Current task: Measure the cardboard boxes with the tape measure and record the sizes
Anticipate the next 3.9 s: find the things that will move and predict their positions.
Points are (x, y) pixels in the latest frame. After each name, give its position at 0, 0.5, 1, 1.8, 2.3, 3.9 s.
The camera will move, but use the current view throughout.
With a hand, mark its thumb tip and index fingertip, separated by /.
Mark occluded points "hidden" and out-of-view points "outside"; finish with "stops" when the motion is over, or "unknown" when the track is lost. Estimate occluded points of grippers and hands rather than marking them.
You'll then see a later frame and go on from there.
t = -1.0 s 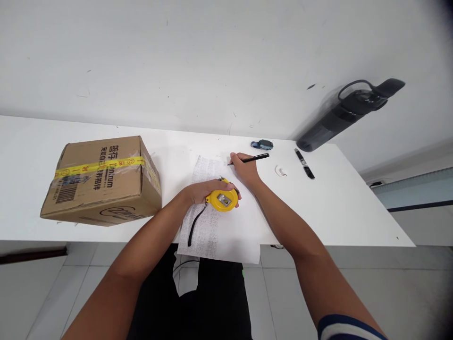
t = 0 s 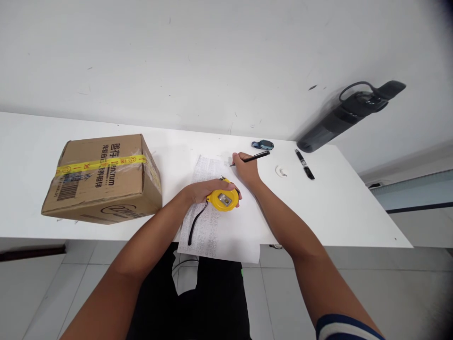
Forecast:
small cardboard box with yellow tape: (104, 178) (104, 178) (104, 178) (104, 178) (120, 195) (131, 189)
yellow tape measure: (224, 199) (224, 199) (224, 199) (216, 259) outside (72, 135)
thin black pen: (251, 158) (235, 164) (220, 162) (217, 177) stops
left hand: (237, 187)/(240, 200) (235, 187)/(239, 200) (237, 188)/(239, 200) (243, 291)/(233, 225) (16, 214)/outside unknown
right hand: (233, 154)/(234, 165) (229, 155)/(230, 152) (230, 161)/(226, 152) (220, 168)/(211, 154) outside/(17, 146) (43, 144)/(81, 128)

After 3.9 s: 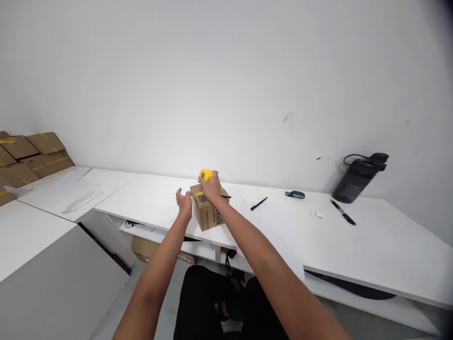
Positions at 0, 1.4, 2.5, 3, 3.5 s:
yellow tape measure: (206, 176) (196, 178) (204, 195) (209, 202) (216, 206)
right hand: (200, 178)/(207, 174) (191, 180)/(197, 178) (204, 199)/(207, 187) (208, 206)/(211, 190) (210, 212)/(214, 198)

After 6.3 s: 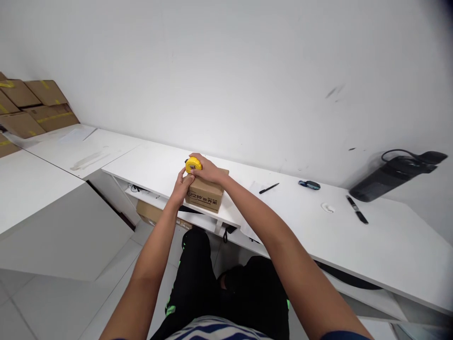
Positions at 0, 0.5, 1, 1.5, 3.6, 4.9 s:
small cardboard box with yellow tape: (207, 190) (206, 187) (206, 185) (207, 189) (217, 164) (217, 164)
yellow tape measure: (193, 165) (225, 174) (237, 178) (195, 167) (255, 185) (257, 185)
thin black pen: (268, 188) (268, 188) (268, 188) (268, 188) hidden (295, 183)
left hand: (194, 175)/(188, 168) (194, 175)/(190, 168) (193, 174)/(190, 169) (193, 175)/(190, 168) (262, 166)/(268, 175) (263, 169)/(269, 174)
right hand: (192, 171)/(188, 157) (223, 182)/(218, 166) (236, 185)/(232, 170) (194, 174)/(193, 159) unknown

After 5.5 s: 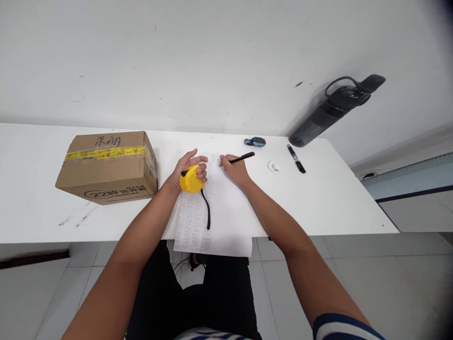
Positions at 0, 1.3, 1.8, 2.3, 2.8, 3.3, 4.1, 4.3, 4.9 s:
small cardboard box with yellow tape: (109, 167) (109, 167) (109, 167) (109, 167) (109, 167) (109, 167) (109, 167) (109, 167) (124, 177)
yellow tape measure: (192, 179) (193, 182) (193, 185) (194, 186) (194, 187) (195, 188) (147, 248) (143, 274) (159, 217)
thin black pen: (238, 159) (239, 158) (239, 160) (239, 161) (239, 164) (216, 172) hidden hidden hidden
left hand: (197, 151)/(206, 161) (202, 154)/(215, 165) (204, 155)/(216, 168) (208, 159)/(216, 173) (209, 158)/(214, 174) (209, 160)/(210, 176) (95, 193)/(122, 213) (71, 218)/(130, 220) (59, 189)/(86, 182)
right hand: (220, 156)/(221, 167) (223, 156)/(224, 167) (221, 153)/(221, 164) (220, 153)/(221, 164) (223, 153)/(219, 160) (221, 161)/(216, 152) (159, 300)/(130, 228) (141, 295)/(114, 247) (136, 237)/(156, 203)

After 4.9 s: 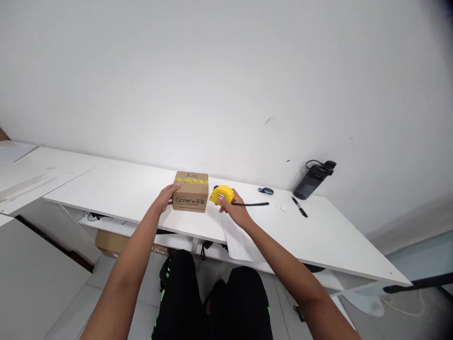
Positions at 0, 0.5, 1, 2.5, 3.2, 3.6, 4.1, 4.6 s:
small cardboard box with yellow tape: (190, 191) (200, 209) (201, 204) hidden (193, 201) (194, 204) (195, 202) (202, 213)
yellow tape measure: (222, 195) (189, 182) (229, 198) (219, 184) (200, 175) (185, 178) (220, 204) (192, 183)
left hand: (179, 183)/(179, 187) (186, 193)/(186, 185) (186, 192)/(186, 185) unknown
right hand: (217, 197)/(219, 193) (187, 185)/(194, 185) (225, 203)/(226, 194) (218, 189)/(217, 177) (197, 176)/(204, 172) (185, 182)/(184, 171) (218, 208)/(213, 194) (191, 187)/(191, 175)

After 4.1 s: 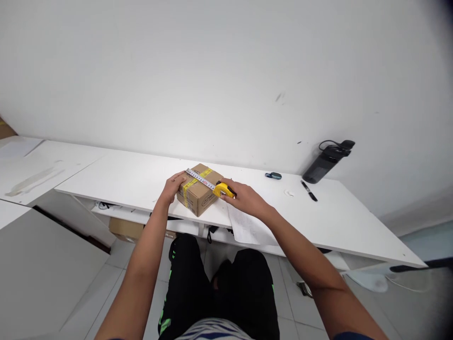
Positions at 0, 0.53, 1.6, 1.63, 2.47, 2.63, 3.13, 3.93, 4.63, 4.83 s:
small cardboard box with yellow tape: (199, 189) (206, 199) (196, 204) (196, 204) (200, 197) (201, 197) (201, 197) (204, 190) (200, 176) (200, 176)
yellow tape measure: (224, 191) (195, 170) (183, 177) (183, 177) (228, 183) (232, 185) (232, 185) (226, 158) (231, 212) (248, 209)
thin black pen: (236, 191) (236, 191) (236, 191) (236, 191) (236, 191) (236, 191) (236, 191) (236, 191) (236, 191) (245, 171)
left hand: (187, 178)/(188, 172) (192, 184)/(191, 176) (182, 191)/(171, 181) (182, 191)/(172, 180) (185, 188)/(184, 177) (186, 188)/(185, 178) (186, 188)/(185, 178) (190, 181)/(185, 173) (226, 188)/(233, 204) (257, 193)/(254, 210)
right hand: (222, 194)/(216, 180) (194, 174)/(193, 161) (184, 183)/(180, 169) (184, 183)/(179, 169) (231, 191)/(223, 176) (233, 192)/(226, 177) (234, 192)/(228, 175) (223, 164)/(230, 148) (251, 201)/(239, 189) (242, 178)/(234, 175)

